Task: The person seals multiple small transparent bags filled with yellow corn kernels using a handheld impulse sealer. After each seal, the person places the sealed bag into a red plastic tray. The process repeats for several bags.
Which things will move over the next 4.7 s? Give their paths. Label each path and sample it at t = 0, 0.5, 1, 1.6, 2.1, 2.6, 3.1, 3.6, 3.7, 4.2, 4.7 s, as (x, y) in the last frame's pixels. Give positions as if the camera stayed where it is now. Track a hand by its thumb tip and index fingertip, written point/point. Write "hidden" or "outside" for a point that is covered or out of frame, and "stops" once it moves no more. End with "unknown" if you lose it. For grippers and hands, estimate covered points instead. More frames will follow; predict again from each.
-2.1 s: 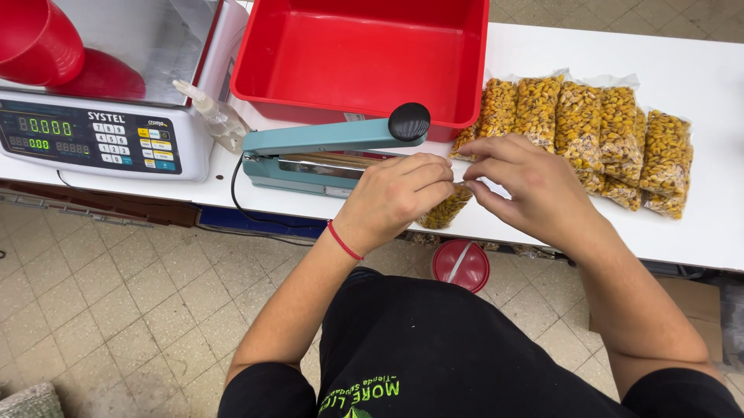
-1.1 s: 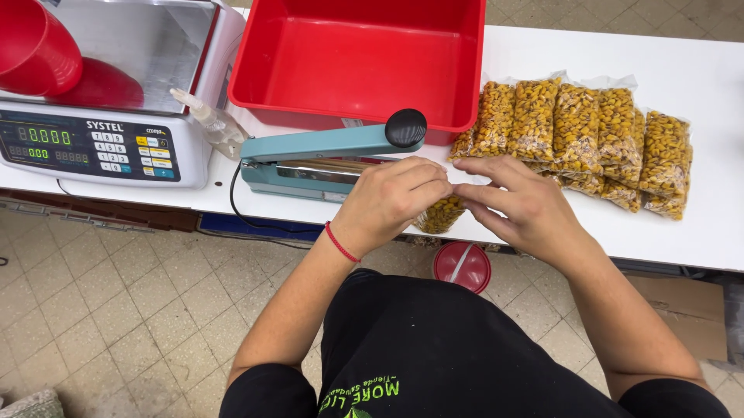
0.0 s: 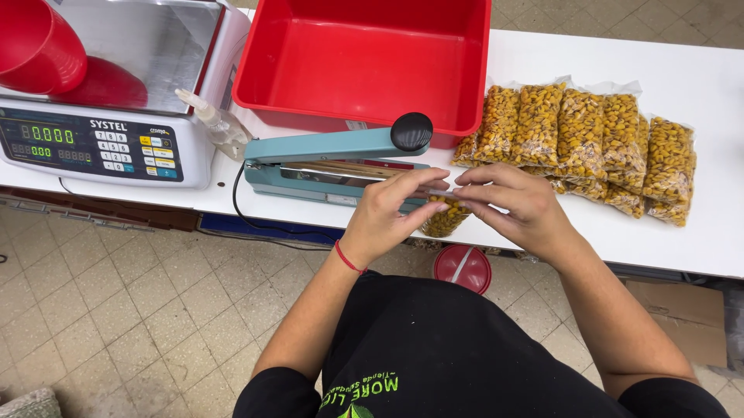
clear bag of corn kernels: (445, 216) (448, 222) (381, 231) (322, 224) (317, 222) (302, 220) stops
teal impulse sealer with black knob: (335, 163) (335, 163) (335, 163) (335, 163) (335, 163) (308, 163) (323, 171) (328, 170) (330, 170) (334, 172) (336, 172)
small white paper label: (445, 192) (446, 191) (382, 182) (327, 174) (330, 171) (312, 169) stops
left hand: (444, 207)/(447, 172) (456, 238)/(441, 182) (389, 229)/(364, 186) (308, 207)/(306, 170) (305, 206)/(306, 167) (301, 205)/(303, 167) (299, 207)/(302, 170) stops
right hand: (463, 199)/(456, 195) (462, 188)/(454, 182) (388, 179)/(388, 156) (341, 166)/(331, 157) (366, 165)/(361, 164) (383, 123)/(395, 129) (396, 140)/(402, 150) (397, 145)/(406, 156) (399, 146)/(406, 159) (403, 147)/(407, 158) (406, 146)/(409, 158)

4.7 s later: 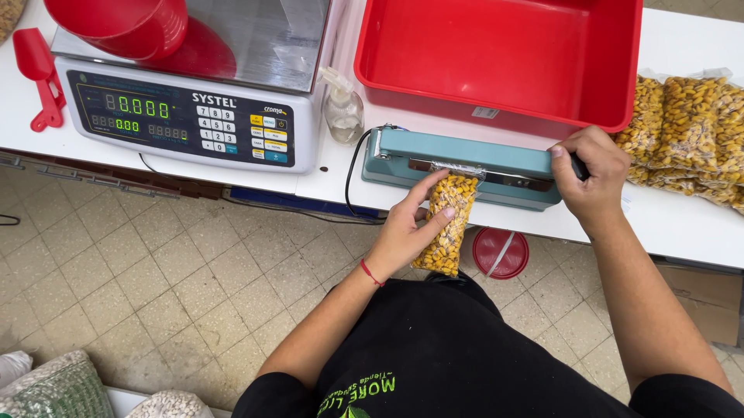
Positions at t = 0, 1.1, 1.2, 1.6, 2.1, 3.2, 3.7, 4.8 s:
clear bag of corn kernels: (448, 221) (447, 221) (446, 221) (446, 220) (446, 222) (446, 221) (446, 225) outside
left hand: (451, 212)/(448, 171) (452, 215)/(447, 172) (452, 215)/(447, 172) (450, 213)/(443, 171) (450, 213)/(440, 169) (447, 213)/(439, 171) (445, 214)/(439, 172) outside
right hand: (559, 144)/(559, 157) (562, 141)/(563, 150) (593, 144)/(569, 139) (607, 163)/(576, 162) (483, 206)/(476, 166) (482, 164)/(489, 150) (480, 160)/(475, 153) (703, 212)/(697, 200)

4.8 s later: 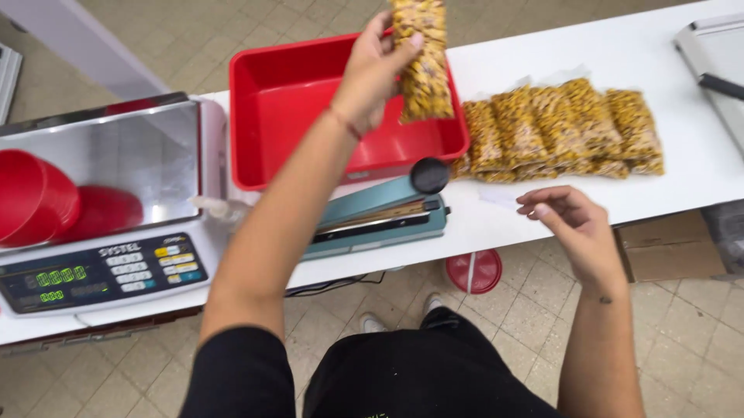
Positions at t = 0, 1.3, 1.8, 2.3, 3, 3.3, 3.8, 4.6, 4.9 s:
clear bag of corn kernels: (422, 56) (418, 94) stops
clear bag of corn kernels: (518, 124) (507, 218) (491, 217) (488, 215) (498, 212) (500, 213) (498, 214) (504, 219) (505, 219)
small white paper label: hidden hidden (500, 196) (493, 200) (496, 201) (495, 203) (499, 203) (551, 167) (507, 182)
left hand: (419, 38)/(408, 13) (536, 225)/(511, 190) (504, 236)/(505, 198) (504, 238)/(504, 195) (492, 200)/(495, 199) (491, 200)/(496, 198) (489, 200)/(492, 194) (492, 198)/(493, 202) (500, 196)/(495, 205)
right hand: (536, 208)/(531, 198) (492, 269)/(531, 227) (515, 206)/(517, 196) (506, 206)/(503, 197) (510, 209)/(511, 205) (508, 211)/(506, 203) (513, 207)/(511, 200) (544, 190)/(550, 175) (519, 181)/(520, 170)

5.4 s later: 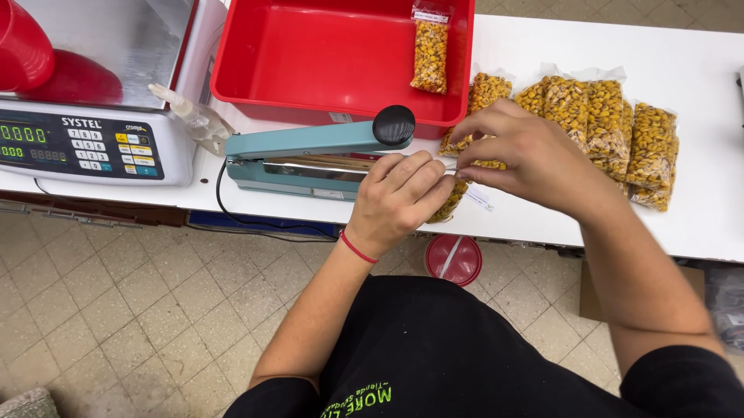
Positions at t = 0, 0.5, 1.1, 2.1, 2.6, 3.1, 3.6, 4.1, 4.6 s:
clear bag of corn kernels: (449, 197) (448, 199) (445, 201) (390, 238) (311, 221) (302, 217) (293, 215) stops
teal impulse sealer with black knob: (320, 157) (320, 157) (320, 157) (320, 157) (320, 157) (320, 157) (294, 160) (307, 164) (307, 165)
small white paper label: (448, 164) (460, 169) (452, 167) (392, 184) (314, 170) (309, 168) (300, 165) stops
left hand: (454, 175)/(444, 183) (444, 170)/(449, 177) (449, 178)/(449, 177) (397, 233)/(367, 174) (308, 209)/(297, 167) (298, 203)/(282, 160) (292, 200)/(292, 167) (291, 202)/(290, 169) (288, 206)/(288, 169)
right hand: (458, 171)/(462, 167) (481, 186)/(458, 172) (463, 182)/(456, 179) (403, 179)/(396, 175) (323, 165)/(324, 156) (333, 159)/(329, 143) (373, 125)/(373, 126) (387, 141)/(385, 146) (387, 146)/(385, 151)

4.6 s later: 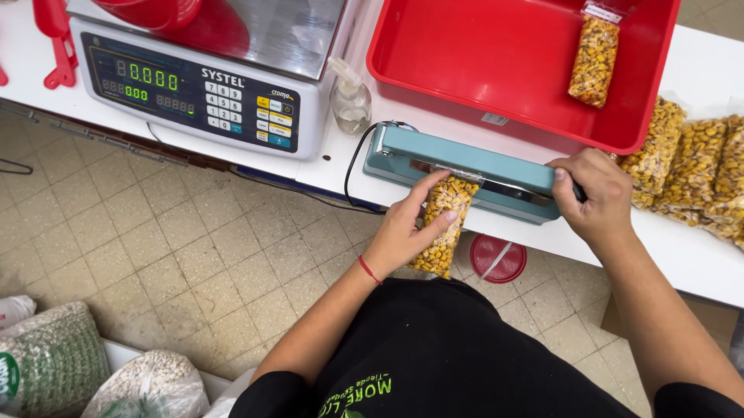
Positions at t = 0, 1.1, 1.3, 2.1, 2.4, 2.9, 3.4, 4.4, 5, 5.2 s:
clear bag of corn kernels: (445, 222) (443, 220) (443, 220) (442, 221) (443, 220) (440, 220) (439, 221) (441, 224) (463, 248) (598, 99)
small white paper label: (464, 173) (456, 171) (456, 170) (456, 169) (457, 169) (452, 168) (452, 170) (457, 171) (493, 197) outside
left hand: (452, 215)/(449, 173) (439, 215)/(443, 195) (439, 213)/(440, 193) (439, 213)/(441, 195) (439, 213)/(440, 194) (441, 210)/(437, 191) (440, 211)/(437, 194) (438, 211)/(440, 197) (464, 252)/(476, 219) (595, 116)/(607, 50)
right hand: (562, 167)/(550, 169) (562, 166)/(553, 169) (563, 166)/(553, 170) (602, 158)/(585, 137) (563, 176)/(566, 155) (480, 205)/(467, 168) (474, 206)/(453, 165) (480, 166)/(476, 162) (555, 171)/(544, 147) (644, 192)/(639, 191)

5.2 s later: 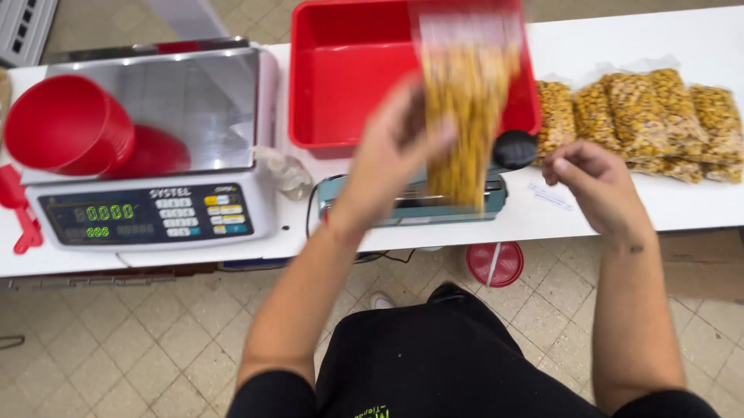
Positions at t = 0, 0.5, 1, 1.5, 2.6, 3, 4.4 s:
clear bag of corn kernels: (465, 110) (438, 75) (453, 68) stops
clear bag of corn kernels: (555, 114) (555, 114) (559, 105) (580, 202) (591, 199) (593, 200) (595, 206)
small white paper label: (467, 29) (432, 37) (443, 36) (456, 34) stops
small white paper label: (551, 195) (551, 195) hidden hidden (550, 185) (564, 182) (617, 174)
left hand: (460, 126)/(453, 74) (447, 58)/(429, 52) (539, 44)/(535, 7) (605, 201)/(585, 189) (590, 187)/(596, 182) stops
right hand: (555, 164)/(552, 164) (588, 194)/(604, 169) (546, 132)/(588, 87) (603, 222)/(571, 193) (567, 200)/(569, 196) (578, 197)/(580, 196) (623, 186)/(616, 181)

